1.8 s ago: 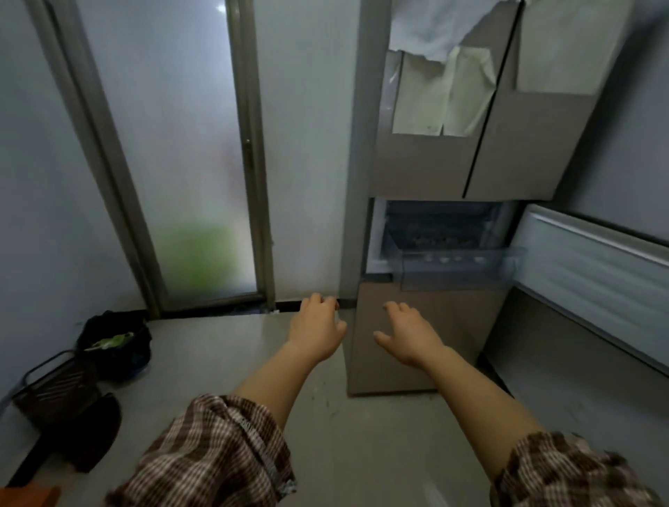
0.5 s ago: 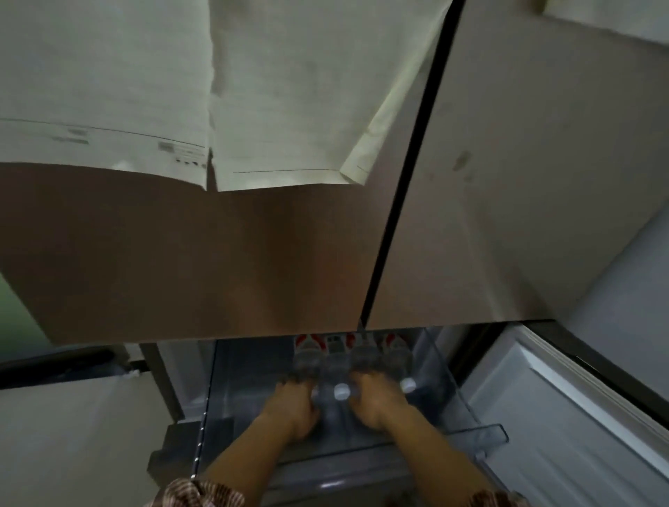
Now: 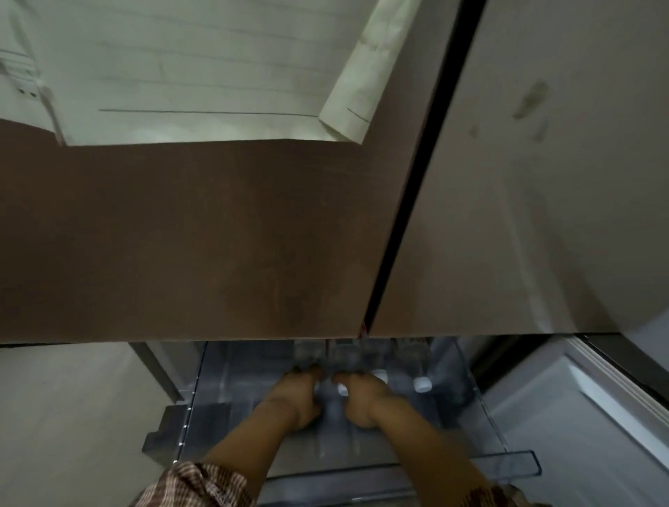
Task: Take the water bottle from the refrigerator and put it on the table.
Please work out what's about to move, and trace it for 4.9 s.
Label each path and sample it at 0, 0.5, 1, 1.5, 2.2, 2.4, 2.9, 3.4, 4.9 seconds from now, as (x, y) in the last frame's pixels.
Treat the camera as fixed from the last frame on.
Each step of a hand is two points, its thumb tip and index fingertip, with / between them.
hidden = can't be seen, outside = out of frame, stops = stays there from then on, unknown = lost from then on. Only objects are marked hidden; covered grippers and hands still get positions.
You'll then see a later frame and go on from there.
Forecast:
clear water bottle with white cap: (309, 358) (291, 356) (192, 446) hidden hidden hidden hidden hidden hidden
clear water bottle with white cap: (344, 360) (339, 355) (263, 443) hidden hidden hidden hidden hidden hidden
left hand: (319, 398)/(323, 367) (287, 382)/(280, 359) (181, 428)/(158, 420) unknown
right hand: (342, 395)/(333, 378) (338, 388)/(324, 373) (250, 436)/(237, 406) unknown

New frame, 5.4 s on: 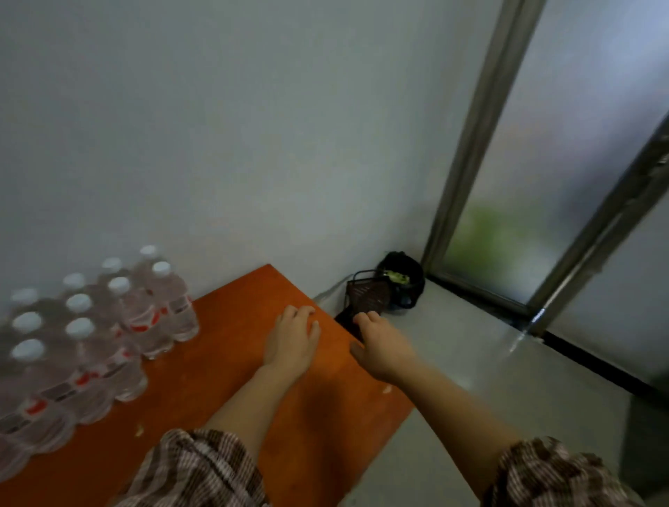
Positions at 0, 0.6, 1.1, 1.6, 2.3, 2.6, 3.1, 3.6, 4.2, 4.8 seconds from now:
left hand: (315, 317)/(312, 305) outside outside outside outside outside outside outside outside outside
right hand: (350, 337)/(354, 318) outside outside outside outside outside outside outside outside outside

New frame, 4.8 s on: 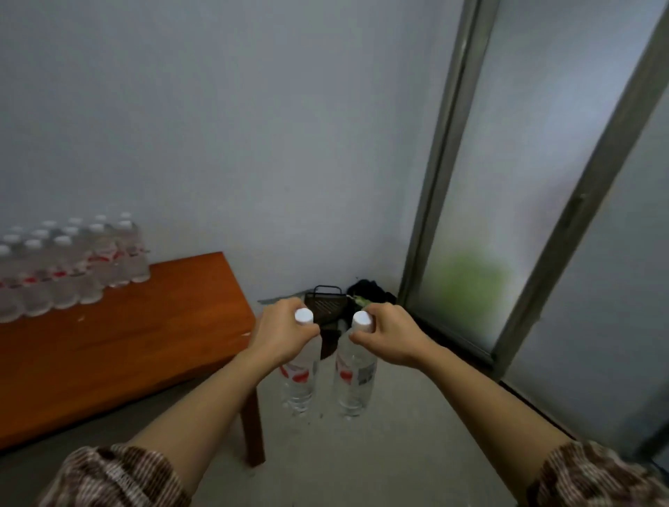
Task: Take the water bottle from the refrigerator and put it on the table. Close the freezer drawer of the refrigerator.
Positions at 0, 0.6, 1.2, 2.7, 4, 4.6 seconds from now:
clear water bottle with white cap: (300, 368) (163, 280) (96, 258) (87, 241) hidden hidden
clear water bottle with white cap: (355, 370) (199, 275) (123, 253) (109, 239) hidden hidden
left hand: (315, 323)/(308, 320) (168, 251)/(160, 253) (106, 232)/(98, 237) (104, 228)/(101, 220) (618, 502)/(626, 481) outside
right hand: (353, 333)/(367, 332) (200, 262)/(195, 251) (132, 241)/(126, 238) (139, 248)/(148, 238) outside outside

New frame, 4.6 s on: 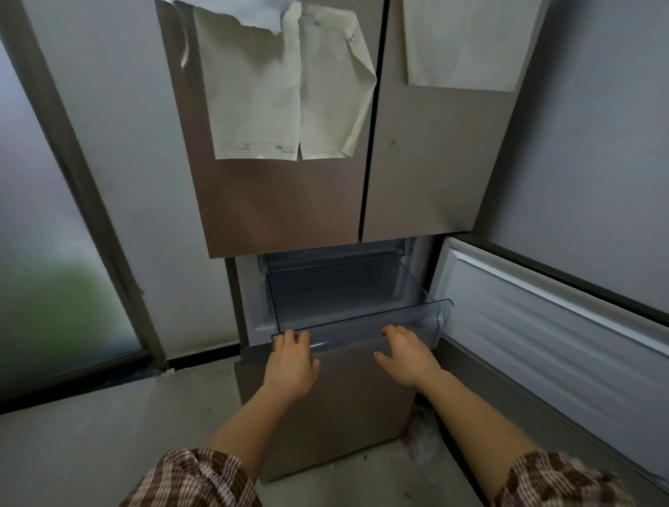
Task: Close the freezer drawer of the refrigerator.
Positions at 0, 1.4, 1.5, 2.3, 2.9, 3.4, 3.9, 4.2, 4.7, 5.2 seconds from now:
clear plastic freezer drawer: (350, 308) (344, 292) (343, 290) (338, 285) (328, 281) (328, 281) (328, 281) (328, 281) (328, 281) hidden
brown freezer door with white lining: (559, 350) (559, 350) (559, 350) (559, 350) (567, 348) (598, 363) (554, 391) (486, 391) (388, 347) (343, 303)
left hand: (315, 353)/(309, 335) (316, 296)/(309, 291) (316, 291)/(309, 287) (326, 309)/(304, 282) (472, 280)/(461, 249) (558, 295)/(549, 268) (528, 319)/(528, 314) (477, 340)/(473, 333) (364, 316)/(351, 276) (297, 296)/(291, 266)
right hand: (375, 349)/(382, 327) (379, 301)/(384, 276) (376, 307)/(384, 277) (377, 291)/(378, 260) (521, 268)/(519, 254) (636, 308)/(614, 297) (572, 335)/(547, 316) (501, 326)/(478, 310) (387, 296)/(380, 278) (340, 266)/(340, 243)

